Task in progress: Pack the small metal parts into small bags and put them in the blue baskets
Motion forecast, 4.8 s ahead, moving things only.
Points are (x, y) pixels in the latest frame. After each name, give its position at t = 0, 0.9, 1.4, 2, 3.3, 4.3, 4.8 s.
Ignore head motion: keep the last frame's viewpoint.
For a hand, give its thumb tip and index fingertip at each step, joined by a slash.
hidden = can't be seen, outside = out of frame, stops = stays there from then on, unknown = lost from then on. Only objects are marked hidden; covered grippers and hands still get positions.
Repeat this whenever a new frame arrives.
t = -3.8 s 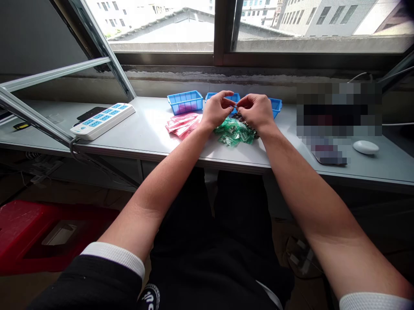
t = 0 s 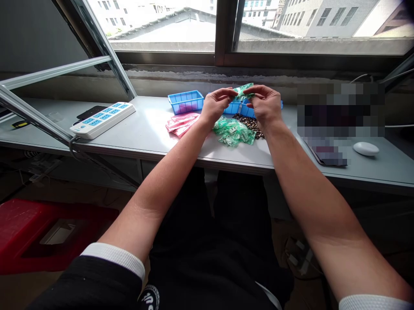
left hand: (233, 98)/(237, 95) (236, 99)/(234, 93) (245, 100)/(243, 106) (232, 104)/(236, 96) (231, 98)/(235, 98) (245, 100)/(241, 107) (241, 101)/(239, 95)

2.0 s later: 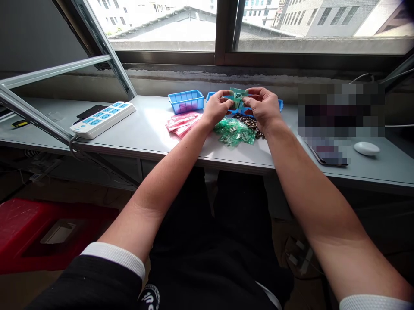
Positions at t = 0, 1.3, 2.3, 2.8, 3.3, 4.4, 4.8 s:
left hand: (233, 104)/(237, 96) (231, 97)/(235, 98) (246, 100)/(242, 106) (241, 101)/(239, 95) (232, 104)/(238, 100) (233, 102)/(233, 99) (235, 105)/(239, 105)
right hand: (239, 98)/(246, 94) (241, 98)/(245, 93) (242, 101)/(241, 101) stops

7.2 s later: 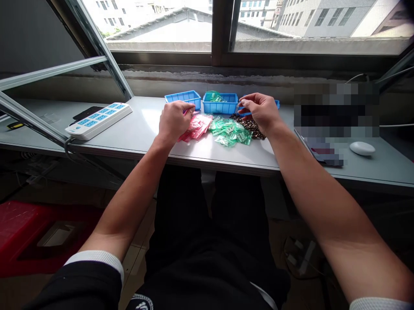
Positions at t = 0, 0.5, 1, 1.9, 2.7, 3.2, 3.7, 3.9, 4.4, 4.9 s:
small pink zip bag: (188, 113) (231, 108) (237, 99) (235, 100) (236, 97) (235, 99) (236, 96) (236, 99) (228, 101) (229, 103)
left hand: (194, 109)/(199, 108) (240, 93)/(237, 82) (227, 101)/(225, 91) (224, 101)/(227, 98) (228, 100)/(226, 98) (224, 103)/(223, 93) (222, 106)/(226, 100) (224, 104)/(230, 101) (238, 97)/(234, 107) (224, 101)/(224, 100)
right hand: (238, 100)/(240, 102) (228, 102)/(236, 103) (236, 104)/(243, 101) (244, 100)/(242, 100) (244, 101)/(245, 100) (241, 101)/(245, 95) (245, 103)/(244, 99) (245, 100)/(243, 97) (238, 101)/(237, 102) (234, 99)/(242, 95)

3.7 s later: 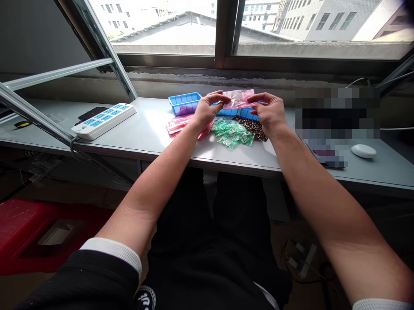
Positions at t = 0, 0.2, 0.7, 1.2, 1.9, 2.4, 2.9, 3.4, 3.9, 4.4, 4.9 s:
small pink zip bag: (238, 98) (238, 101) (231, 103) (231, 105) (238, 100) (237, 99) (237, 101) (233, 99) (231, 101) (238, 101) (238, 101)
left hand: (225, 107)/(229, 102) (226, 105)/(232, 103) (240, 99)/(237, 109) (226, 102)/(226, 102) (230, 104)/(228, 97) (228, 100)/(227, 97) (223, 101)/(228, 99) (241, 104)/(236, 114) (229, 103)/(233, 105) (232, 98)/(233, 102) (228, 101)/(228, 97)
right hand: (247, 105)/(246, 101) (247, 102)/(245, 99) (240, 103)/(240, 104) (236, 101)/(245, 97) (242, 94)/(250, 97) (239, 100)/(246, 99) (247, 103)/(246, 102) (241, 103)/(239, 103) (237, 103)/(245, 96) (235, 101)/(244, 103) (239, 102)/(246, 100)

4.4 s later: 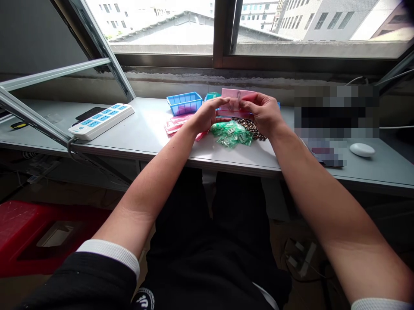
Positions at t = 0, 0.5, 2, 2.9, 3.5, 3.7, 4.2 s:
left hand: (230, 98)/(231, 102) (226, 100)/(226, 97) (223, 102)/(225, 99) (231, 99)/(229, 93) (229, 104)/(228, 99) (226, 104)/(227, 100) (230, 104)/(226, 92)

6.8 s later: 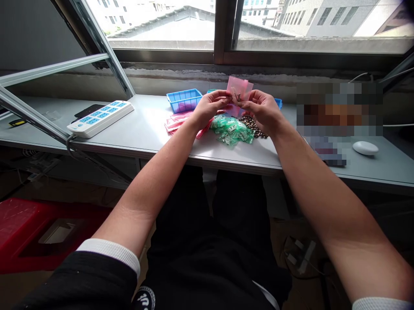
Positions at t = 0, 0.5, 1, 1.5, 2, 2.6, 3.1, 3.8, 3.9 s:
small pink zip bag: (238, 96) (238, 96) (238, 97) (231, 97) (204, 70) (192, 89) (184, 103) stops
small green plastic bag: hidden hidden hidden hidden hidden hidden (231, 127) (241, 109) hidden
left hand: (232, 99)/(230, 97) (229, 99)/(230, 96) (229, 98)/(231, 97) (242, 98)/(234, 107) (204, 76)/(205, 68) (197, 102)/(195, 98) (225, 123)/(229, 121) (222, 113)/(231, 107) (222, 116)/(232, 106)
right hand: (233, 104)/(244, 102) (235, 100)/(244, 92) (245, 103)/(243, 101) (240, 102)/(240, 103) (238, 102)/(238, 104) (236, 108)/(237, 107) (227, 127)/(227, 126) (228, 102)/(235, 96) unknown

